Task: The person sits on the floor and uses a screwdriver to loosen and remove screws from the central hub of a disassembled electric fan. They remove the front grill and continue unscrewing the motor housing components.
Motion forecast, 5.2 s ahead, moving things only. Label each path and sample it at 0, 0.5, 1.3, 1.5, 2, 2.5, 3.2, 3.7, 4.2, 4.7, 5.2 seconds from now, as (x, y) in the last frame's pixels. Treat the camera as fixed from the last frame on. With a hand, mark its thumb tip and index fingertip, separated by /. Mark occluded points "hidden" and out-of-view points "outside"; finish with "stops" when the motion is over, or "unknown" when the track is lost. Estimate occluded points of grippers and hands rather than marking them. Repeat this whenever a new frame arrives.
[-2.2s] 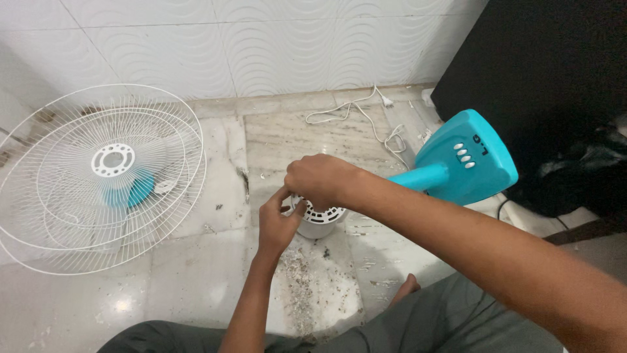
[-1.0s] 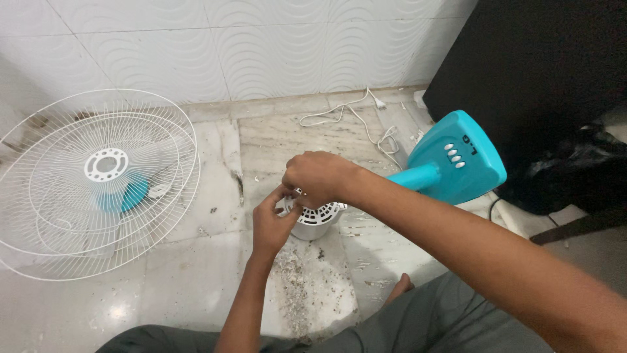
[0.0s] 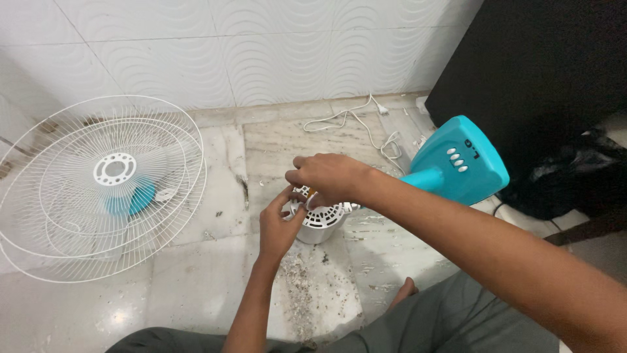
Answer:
teal fan body with white motor housing: (413, 182) (413, 182) (413, 182) (416, 182) (408, 183) (410, 187) (406, 189) (406, 189) (407, 190) stops
yellow-handled screwdriver: (310, 193) (312, 191) (317, 187) (318, 186) hidden hidden hidden hidden hidden hidden (364, 209)
small metal screw: hidden hidden hidden hidden hidden hidden hidden hidden hidden (240, 201) (219, 216)
left hand: (303, 205)/(297, 182) (304, 205)/(298, 183) (304, 206)/(299, 182) (306, 205)/(304, 197) (308, 205)/(306, 200) (310, 208)/(303, 204) (309, 205)/(302, 201) (310, 205)/(302, 198) (304, 188)/(297, 192) (241, 199)/(236, 206) (221, 219)/(215, 216)
right hand: (314, 206)/(302, 186) (310, 198)/(307, 189) (317, 199)/(318, 183) (327, 187)/(322, 177) (363, 207)/(362, 185) (362, 211)/(364, 190) stops

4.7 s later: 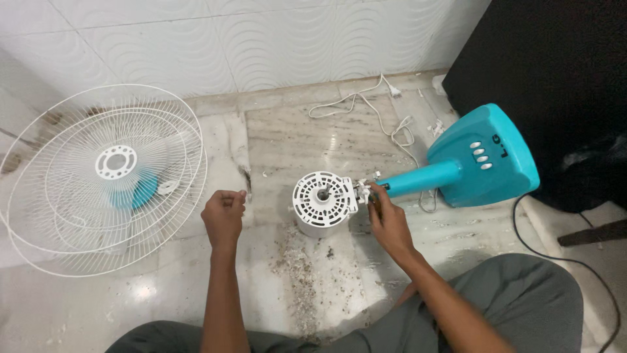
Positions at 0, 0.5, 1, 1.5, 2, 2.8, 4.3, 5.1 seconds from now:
teal fan body with white motor housing: (416, 180) (414, 182) (414, 182) (414, 183) (420, 181) (350, 124) (326, 123) (323, 123)
yellow-handled screwdriver: hidden (371, 199) (372, 199) (371, 199) (395, 211) hidden (379, 170) (347, 188)
small metal screw: (242, 193) (223, 207) (221, 207) hidden hidden hidden hidden hidden
left hand: (243, 191)/(238, 198) (226, 210)/(220, 208) (225, 210)/(213, 204) (231, 195)/(221, 201) (335, 235)/(310, 169) (350, 221)/(294, 184) (354, 227)/(312, 176) (354, 222)/(323, 176)
right hand: (369, 204)/(371, 181) (369, 205)/(371, 184) (369, 206)/(371, 184) (368, 206)/(369, 183) (379, 200)/(378, 207) (343, 174)/(339, 160) (378, 177)/(382, 164) (334, 188)/(339, 184)

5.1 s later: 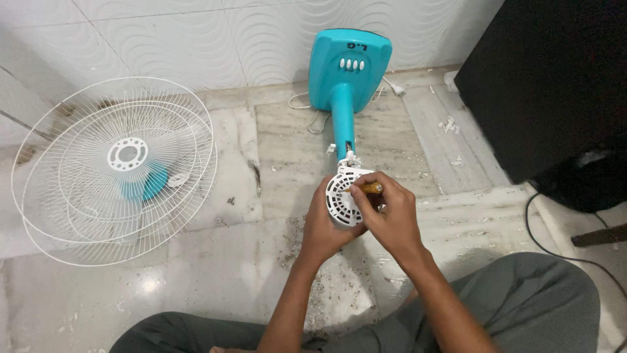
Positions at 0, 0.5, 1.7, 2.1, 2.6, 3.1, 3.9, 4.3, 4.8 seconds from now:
yellow-handled screwdriver: (366, 188) (371, 187) (369, 186) (362, 177) (354, 178) (348, 178) hidden hidden hidden
right hand: (353, 188)/(358, 184) (360, 183)/(365, 182) (357, 183)/(364, 181) (348, 182)/(356, 174) (353, 181)/(356, 165) (355, 180)/(356, 174) (355, 182)/(355, 177) (353, 181)/(355, 179) (343, 184)/(350, 180)

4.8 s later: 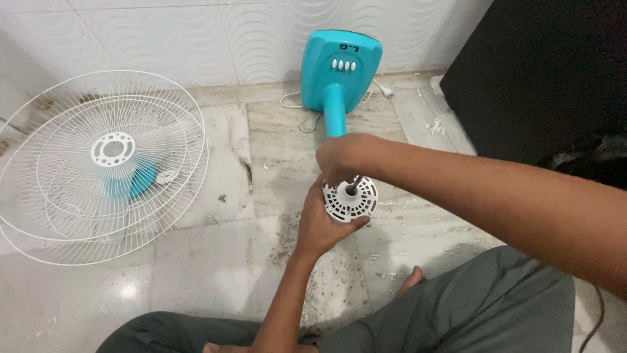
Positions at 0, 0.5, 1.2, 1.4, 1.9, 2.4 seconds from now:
left hand: (368, 221)/(327, 173) (366, 221)/(327, 170) (366, 223)/(324, 174) (365, 222)/(324, 175) (365, 223)/(325, 174) (362, 221)/(337, 187)
right hand: (336, 183)/(343, 180) (347, 184)/(341, 175) (355, 191)/(357, 184) (343, 185)/(349, 171) (346, 188)/(341, 176) (337, 185)/(345, 180)

